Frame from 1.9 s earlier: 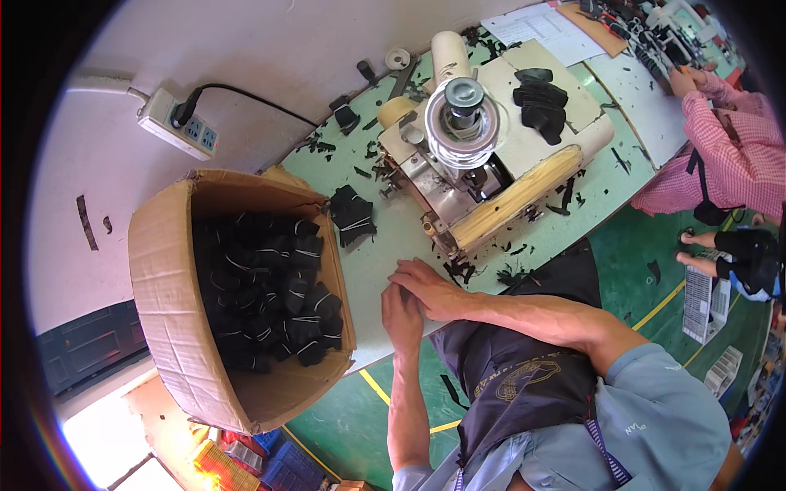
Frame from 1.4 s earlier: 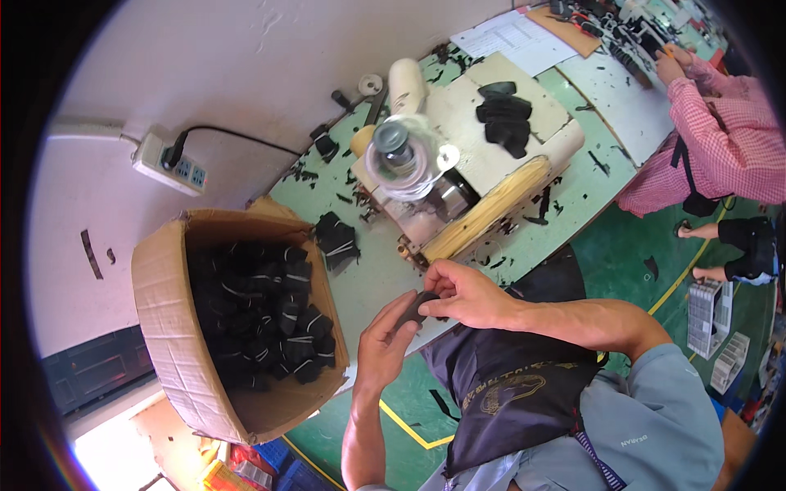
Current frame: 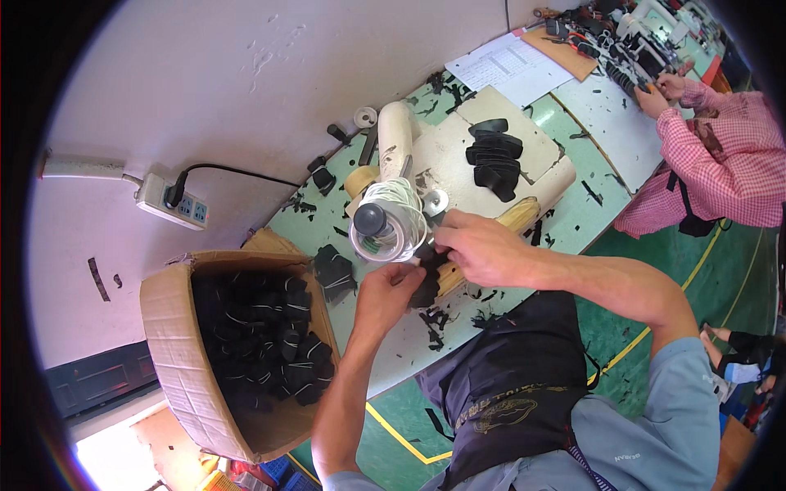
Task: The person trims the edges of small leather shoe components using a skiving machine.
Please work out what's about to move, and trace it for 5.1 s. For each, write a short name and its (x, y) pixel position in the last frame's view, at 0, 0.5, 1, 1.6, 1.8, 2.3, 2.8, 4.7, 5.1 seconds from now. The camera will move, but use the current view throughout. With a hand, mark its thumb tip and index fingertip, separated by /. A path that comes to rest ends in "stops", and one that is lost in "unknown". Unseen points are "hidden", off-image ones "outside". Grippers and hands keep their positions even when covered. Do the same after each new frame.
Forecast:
small stack of black leather pieces: (425, 281) (426, 281) (423, 281) (422, 280) (427, 270) (413, 281) (436, 267) (464, 252) (452, 251)
left hand: (420, 271)/(419, 272) (420, 275)/(421, 270) (415, 278)/(413, 273) (410, 279)/(408, 269) (406, 274)/(403, 268) (396, 291)/(395, 283) (418, 262)/(413, 273) (409, 273)/(405, 269) (416, 266)/(410, 264)
right hand: (455, 255)/(445, 247) (459, 250)/(448, 240) (463, 251)/(454, 241) (471, 262)/(459, 251) (455, 260)/(442, 246) (468, 253)/(461, 239) (454, 260)/(443, 246) (473, 257)/(452, 233) (460, 256)/(446, 239)

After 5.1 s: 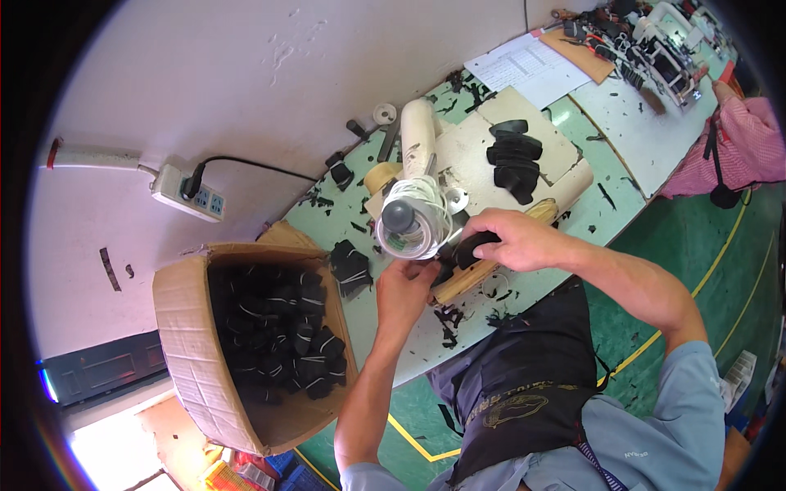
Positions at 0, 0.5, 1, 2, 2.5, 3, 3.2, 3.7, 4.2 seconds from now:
small stack of black leather pieces: (470, 249) (473, 254) (488, 279) (457, 299) (451, 301) (433, 290) (445, 276) (435, 289) (439, 287)
left hand: (433, 264)/(428, 261) (432, 264)/(428, 259) (499, 306)/(493, 283) (468, 318)/(443, 288) (440, 309)/(439, 281) (427, 276)/(429, 281) (440, 265)/(434, 266) (433, 277)/(434, 281) (433, 277)/(438, 284)
right hand: (478, 255)/(465, 237) (484, 261)/(476, 250) (499, 295)/(490, 265) (454, 327)/(449, 290) (449, 299)/(456, 298) (475, 255)/(474, 240) (466, 248)/(461, 235) (481, 257)/(476, 252) (483, 247)/(477, 237)

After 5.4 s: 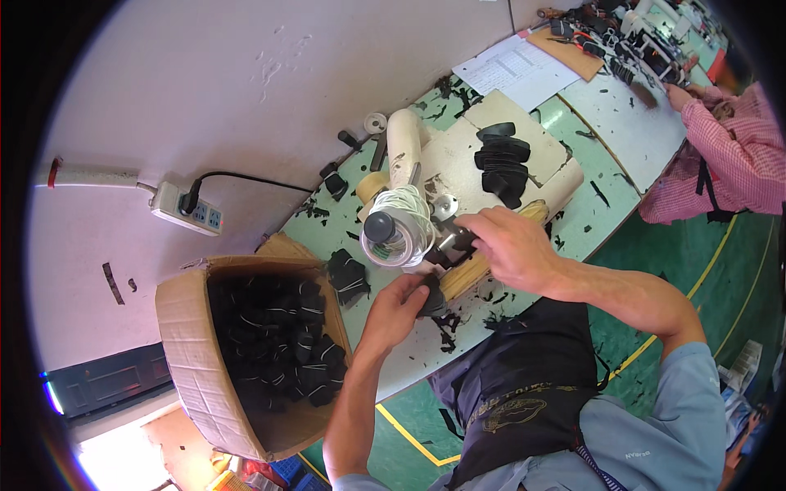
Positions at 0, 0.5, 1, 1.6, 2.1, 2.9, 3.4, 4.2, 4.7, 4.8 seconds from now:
small stack of black leather pieces: (431, 292) (439, 289) (441, 284) (440, 280) (441, 278) (469, 265) (472, 258) (469, 264) (500, 199) (498, 194)
left hand: (429, 283)/(432, 284) (435, 271)/(432, 273) (433, 270)/(431, 266) (432, 280)/(433, 276) (433, 277)/(431, 272) (426, 275)/(419, 268) (425, 280)/(421, 271) (427, 276)/(418, 263) (418, 300)/(410, 287) (421, 306)/(414, 294)
right hand: (482, 244)/(472, 235) (468, 259)/(455, 247) (466, 260)/(455, 250) (474, 261)/(458, 242) (474, 259)/(461, 247) (482, 265)/(471, 259) (487, 261)/(471, 243) (483, 266)/(464, 252) (510, 223)/(499, 174) (508, 218)/(503, 168)

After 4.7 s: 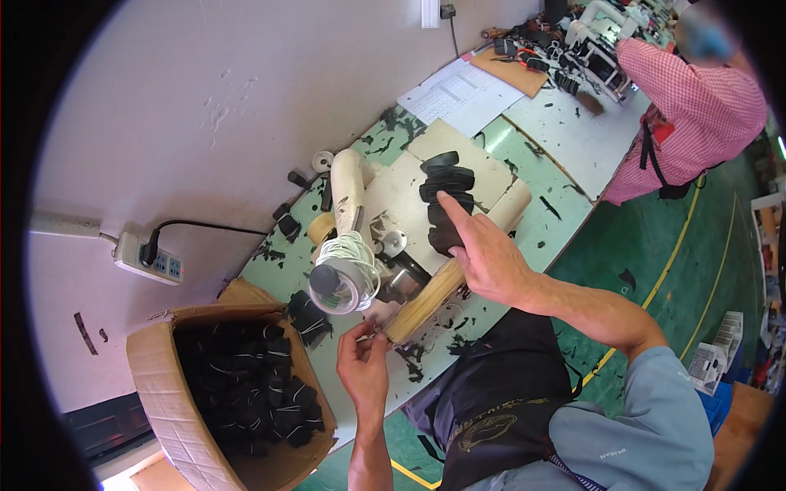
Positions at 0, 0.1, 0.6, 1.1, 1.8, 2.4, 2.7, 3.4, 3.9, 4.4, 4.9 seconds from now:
small stack of black leather pieces: (447, 230) (445, 225) (437, 215) hidden hidden hidden hidden hidden hidden hidden hidden
large stack of black leather pieces: (446, 184) (446, 184) (446, 184) (430, 213) (442, 366) (437, 397) (418, 393) (426, 408) (416, 406) (408, 405) (279, 260)
left hand: (379, 335)/(369, 324) (383, 341)/(374, 329) (388, 347)/(383, 337) (423, 354)/(419, 344) (448, 362)/(448, 340) (462, 400)/(454, 381) (445, 389)/(434, 372) (439, 406)/(404, 362) (457, 427)/(451, 392) (427, 421)/(412, 389) (291, 266)/(280, 251)
right hand: (459, 252)/(443, 206) (457, 247)/(448, 199) (446, 223)/(443, 155) (450, 230)/(420, 180) (464, 381)/(446, 328) (469, 321)/(464, 318) (460, 357)/(460, 352) (467, 349)/(417, 367) (438, 412)/(445, 407) (432, 437)/(419, 416) (453, 393)/(445, 379)

